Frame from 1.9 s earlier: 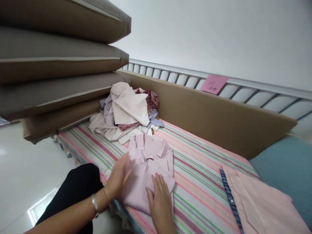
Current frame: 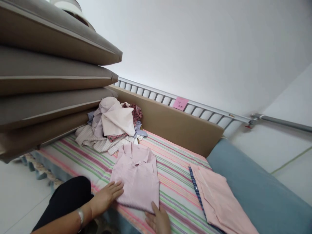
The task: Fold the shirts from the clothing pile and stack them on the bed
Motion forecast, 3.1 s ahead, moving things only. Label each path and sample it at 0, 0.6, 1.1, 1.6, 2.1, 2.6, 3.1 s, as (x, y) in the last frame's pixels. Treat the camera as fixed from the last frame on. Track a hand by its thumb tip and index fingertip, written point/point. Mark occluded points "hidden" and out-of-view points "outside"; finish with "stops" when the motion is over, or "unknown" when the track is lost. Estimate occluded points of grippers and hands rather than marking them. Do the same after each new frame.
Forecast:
pale pink striped collared shirt: (136, 177) (153, 191) (154, 201) (154, 203) (156, 201) (156, 197) (153, 199)
left hand: (115, 197)/(126, 192) outside (115, 191)/(124, 185) (125, 175)/(123, 179) (124, 176)/(122, 178) (134, 177)/(140, 171) (154, 160)/(159, 160)
right hand: (153, 198)/(153, 201) (191, 200)/(188, 197) (151, 200)/(151, 190) (151, 197)/(151, 189) (138, 205)/(138, 192) (149, 192)/(152, 182) (159, 186)/(163, 180)

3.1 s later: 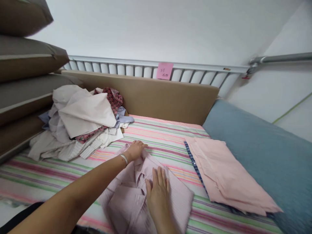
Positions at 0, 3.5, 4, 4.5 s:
pale pink striped collared shirt: (145, 194) (126, 217) (122, 207) (123, 208)
left hand: (140, 149)/(147, 146) (94, 179)/(98, 180) (86, 179)/(90, 171) (99, 216)/(101, 213)
right hand: (148, 180)/(154, 169) (162, 206)/(164, 200) (161, 206)/(163, 200) (166, 207)/(170, 198)

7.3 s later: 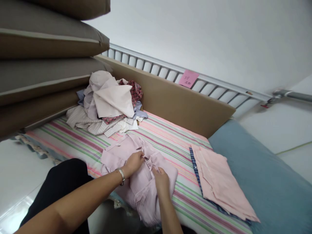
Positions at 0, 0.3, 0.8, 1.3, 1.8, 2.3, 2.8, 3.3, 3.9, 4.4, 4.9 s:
pale pink striped collared shirt: (141, 175) (136, 173) (128, 168) (129, 168) (131, 169) (130, 168) (130, 168) (130, 168) (130, 166) (131, 170) (132, 171)
left hand: (143, 158)/(144, 158) (138, 146)/(139, 146) (122, 140)/(123, 140) (111, 153)/(111, 156) (110, 157)/(106, 159) (104, 165)/(105, 160) (127, 211)/(125, 214) (131, 204)/(129, 210) unknown
right hand: (154, 167)/(152, 170) (151, 154)/(150, 154) (134, 143)/(134, 143) (151, 165)/(151, 164) (152, 192)/(150, 191) (133, 199)/(133, 196) (133, 206)/(133, 202) (136, 206)/(132, 213) (133, 211)/(128, 222) (135, 216)/(135, 213) (139, 192)/(137, 190)

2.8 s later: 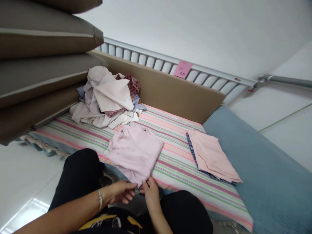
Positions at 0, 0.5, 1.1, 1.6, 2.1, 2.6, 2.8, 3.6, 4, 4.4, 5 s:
pale pink striped collared shirt: (136, 152) (136, 152) (136, 151) (137, 154) (138, 154) (139, 156) (139, 156) (136, 155) (135, 154) (136, 156) (157, 161)
right hand: (142, 179)/(141, 177) (145, 179)/(142, 185) (142, 184)/(139, 192) (144, 187)/(144, 186) (146, 169)/(144, 169) (144, 169)/(142, 172) (145, 169)/(142, 173) unknown

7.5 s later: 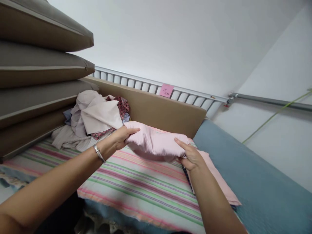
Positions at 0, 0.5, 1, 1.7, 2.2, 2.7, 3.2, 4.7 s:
pale pink striped collared shirt: (156, 142) (141, 170) (136, 184) (136, 187) (136, 182) (137, 184) (136, 182) (139, 183)
left hand: (140, 132)/(141, 129) (123, 175)/(122, 171) (117, 168)/(114, 168) unknown
right hand: (172, 140)/(172, 137) (152, 187)/(153, 183) (164, 193)/(164, 193) (164, 174)/(166, 174) (163, 175)/(165, 178) (163, 175)/(164, 178) (166, 179)/(167, 181) (163, 172)/(165, 174)

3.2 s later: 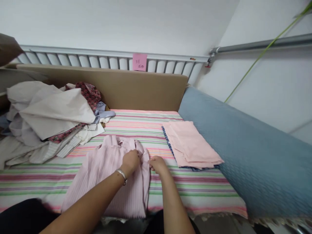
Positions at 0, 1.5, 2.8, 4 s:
left hand: (139, 157)/(138, 156) (134, 161)/(136, 165) (139, 166)/(144, 152) (96, 164)/(101, 163)
right hand: (148, 162)/(149, 164) (144, 156)/(145, 158) (143, 151)/(142, 150) (128, 168)/(137, 156)

